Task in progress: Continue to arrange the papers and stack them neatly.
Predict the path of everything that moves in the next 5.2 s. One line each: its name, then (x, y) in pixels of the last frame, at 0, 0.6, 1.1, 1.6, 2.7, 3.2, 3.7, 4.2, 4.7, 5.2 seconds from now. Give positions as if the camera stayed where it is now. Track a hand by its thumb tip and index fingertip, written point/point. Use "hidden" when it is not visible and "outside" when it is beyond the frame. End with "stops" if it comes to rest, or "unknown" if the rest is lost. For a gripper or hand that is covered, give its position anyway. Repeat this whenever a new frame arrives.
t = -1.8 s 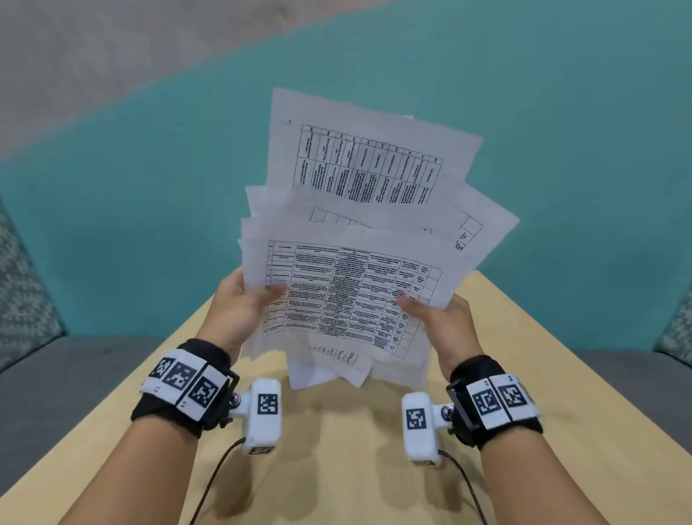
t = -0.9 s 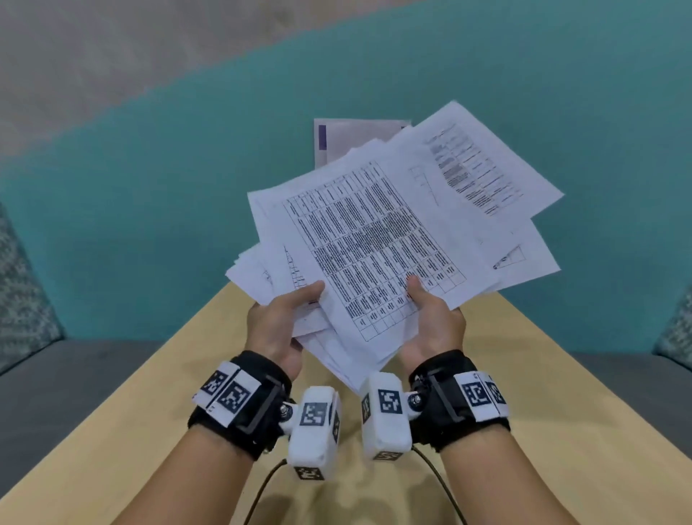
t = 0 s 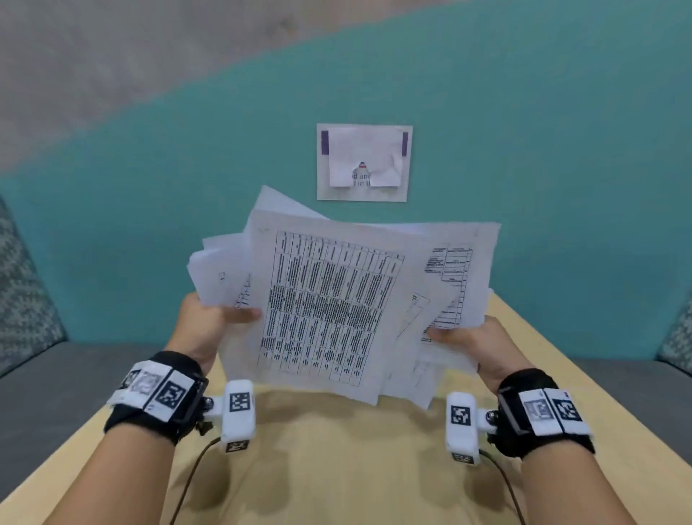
stack of printed white papers: (346, 301) (332, 321) (334, 307) (343, 298) (321, 291) (340, 258) (351, 260) (338, 287) (341, 298) (334, 309)
left hand: (259, 318)/(254, 290) (259, 326)/(244, 317) (262, 279)/(257, 282) (257, 315)/(259, 286) (264, 307)/(256, 298) (293, 300)/(301, 296) (265, 303)/(275, 276) (247, 287)/(242, 266) (235, 296)/(242, 277) (210, 301)/(200, 284)
right hand: (428, 337)/(427, 317) (416, 361)/(398, 327) (429, 312)/(426, 298) (436, 323)/(433, 302) (418, 336)/(424, 315) (401, 273)/(387, 270) (423, 268)/(406, 264) (410, 264)/(395, 264) (417, 266)/(396, 269) (416, 278)/(401, 277)

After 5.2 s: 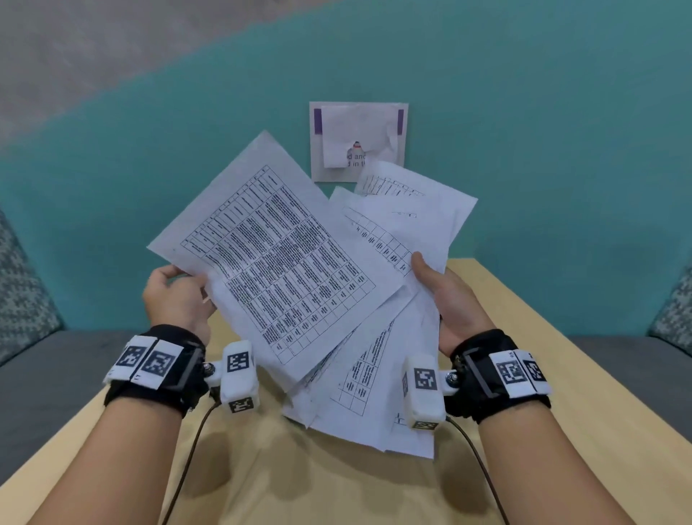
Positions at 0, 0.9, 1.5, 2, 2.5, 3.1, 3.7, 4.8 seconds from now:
stack of printed white papers: (330, 290) (337, 327) (342, 385) (346, 321) (361, 231) (352, 267) (400, 242) (347, 269)
left hand: (203, 284)/(192, 268) (255, 301)/(246, 292) (274, 344)/(266, 346) (300, 325)/(299, 316) (299, 262)/(299, 253) (305, 282)/(307, 281) (321, 276)/(320, 284) (279, 299)/(276, 276)
right hand: (412, 256)/(397, 256) (399, 268)/(384, 272) (386, 308)/(393, 327) (404, 317)/(397, 281) (415, 250)/(423, 223) (386, 281)/(403, 259) (424, 267)/(452, 282) (420, 283)/(420, 272)

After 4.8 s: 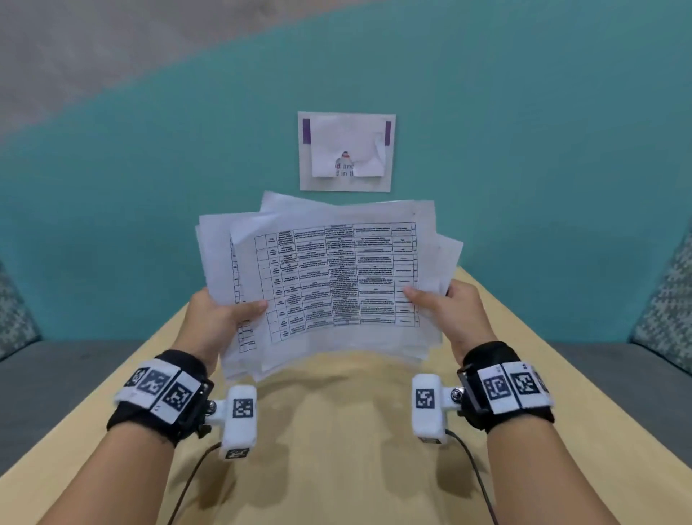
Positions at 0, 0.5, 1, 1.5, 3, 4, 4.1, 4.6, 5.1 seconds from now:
stack of printed white papers: (333, 279) (336, 312) (340, 319) (336, 322) (331, 298) (338, 306) stops
left hand: (264, 309)/(261, 286) (265, 319)/(262, 294) (269, 318)/(266, 293) (257, 321)/(260, 294) (290, 291)/(279, 259) (292, 294)/(291, 270) (295, 305)/(294, 285) (283, 293)/(290, 271) (284, 290)/(269, 256)
right hand: (405, 293)/(406, 282) (408, 302)/(405, 287) (409, 309)/(408, 293) (411, 320)/(405, 300) (378, 296)/(376, 271) (386, 298)/(388, 271) (384, 310)/(379, 284) (389, 294)/(383, 268) (385, 304)/(380, 281)

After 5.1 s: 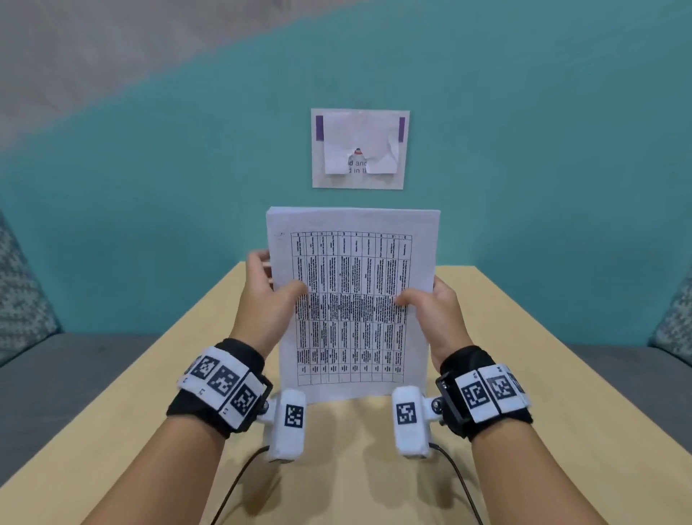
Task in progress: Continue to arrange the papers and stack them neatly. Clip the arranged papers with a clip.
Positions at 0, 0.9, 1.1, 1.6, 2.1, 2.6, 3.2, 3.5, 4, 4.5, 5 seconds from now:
stack of printed white papers: (353, 303) (355, 294) (354, 301) (378, 304) (427, 415) (422, 432) (428, 448) (429, 442) (431, 444) (447, 447) (448, 454)
black binder clip: hidden hidden hidden hidden outside outside (518, 336) (519, 330) (519, 323) (472, 318) (428, 299)
left hand: (299, 286)/(284, 252) (300, 283)/(303, 258) (306, 307)/(305, 283) (331, 301)/(333, 281) (367, 389)/(383, 362) (368, 406)/(381, 379) (370, 401)/(387, 373) (371, 394)/(381, 375) (374, 391)/(385, 369) (378, 400)/(394, 372) (382, 406)/(398, 373)
right hand: (400, 302)/(395, 278) (402, 294)/(400, 267) (398, 307)/(396, 283) (433, 316)/(431, 294) (644, 514)/(656, 500) (655, 509)/(677, 520) (521, 346)/(572, 315) (530, 332)/(575, 321) (539, 313)/(592, 291) (489, 301)/(544, 254) (449, 285)/(488, 247)

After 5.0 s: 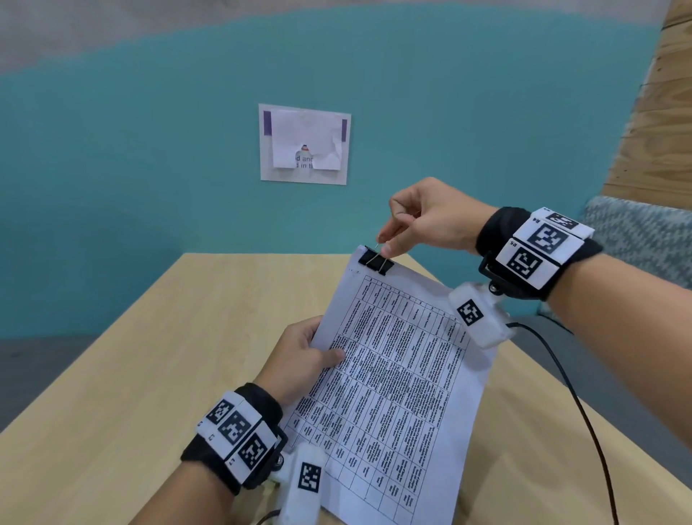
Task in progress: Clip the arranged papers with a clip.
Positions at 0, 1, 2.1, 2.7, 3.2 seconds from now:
stack of printed white papers: (391, 381) (395, 381) (348, 387) (405, 371) (458, 348)
black binder clip: (376, 261) (374, 255) (294, 329) (360, 322) (413, 309)
left hand: (341, 354)/(353, 327) (342, 353)/(356, 331) (310, 367)/(295, 348) (391, 401)/(378, 375) (452, 378)/(446, 360)
right hand: (390, 254)/(416, 223) (363, 279)/(373, 268) (369, 378)/(364, 360) (420, 394)/(434, 369) (484, 368)/(483, 360)

